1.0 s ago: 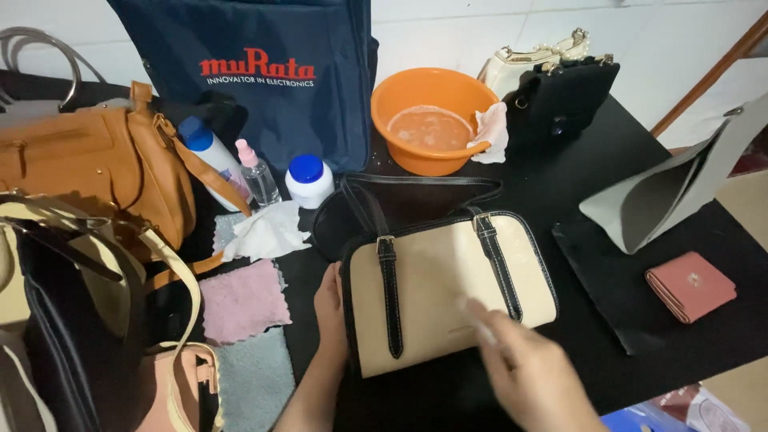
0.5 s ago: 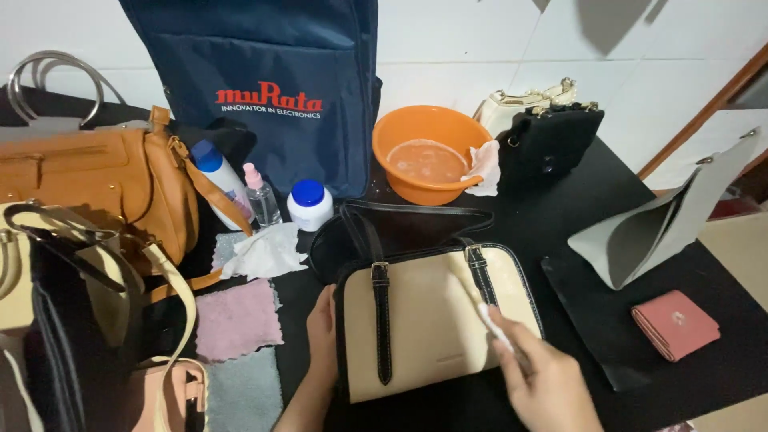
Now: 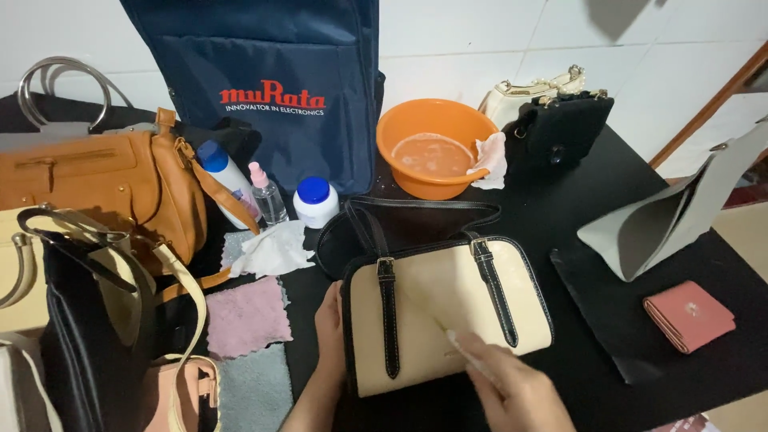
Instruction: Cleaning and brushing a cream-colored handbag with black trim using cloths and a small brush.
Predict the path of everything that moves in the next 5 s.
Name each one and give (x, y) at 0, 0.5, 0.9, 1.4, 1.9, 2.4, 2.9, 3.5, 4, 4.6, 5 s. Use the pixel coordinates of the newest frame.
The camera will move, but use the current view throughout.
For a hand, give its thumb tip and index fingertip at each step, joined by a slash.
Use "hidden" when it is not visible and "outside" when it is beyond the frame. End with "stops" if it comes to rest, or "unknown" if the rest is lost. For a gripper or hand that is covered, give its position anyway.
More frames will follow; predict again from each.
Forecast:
small toothbrush with white handle: (456, 343) (486, 318) (485, 321) (493, 298) (457, 309) (454, 314) (476, 292) (467, 291) (475, 356) (504, 371) (494, 395)
left hand: (342, 290)/(358, 301) (341, 288)/(355, 303) (343, 288)/(345, 298) (354, 300)/(356, 281) (346, 290)/(357, 300) (342, 290)/(358, 295) (340, 288)/(354, 304) (340, 287)/(347, 310) (340, 287)/(351, 303) (344, 287)/(356, 302) (350, 291)/(357, 302)
right hand: (480, 365)/(466, 326) (495, 351)/(483, 313) (501, 355)/(490, 316) (507, 342)/(492, 302) (489, 343)/(463, 308) (482, 341)/(459, 308) (500, 333)/(479, 303) (491, 316)/(466, 302) (507, 366)/(475, 344) (526, 392)/(507, 355) (515, 431)/(498, 396)

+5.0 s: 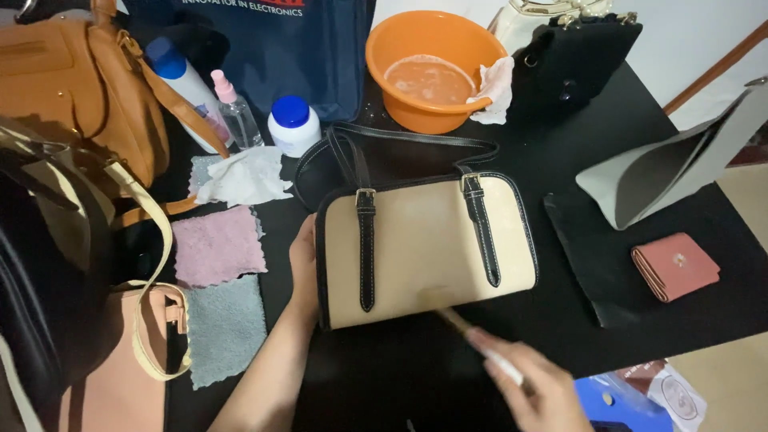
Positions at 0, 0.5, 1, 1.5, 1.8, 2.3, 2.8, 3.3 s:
small toothbrush with white handle: (472, 335) (468, 330) (491, 289) (479, 263) (473, 247) (464, 248) (459, 260) (469, 265)
right hand: (488, 369)/(475, 336) (492, 355)/(480, 322) (500, 323)/(490, 289) (488, 304)/(470, 271) (484, 289)/(467, 253) (478, 280)/(458, 243) (476, 278)/(456, 249) (485, 279)/(470, 248)

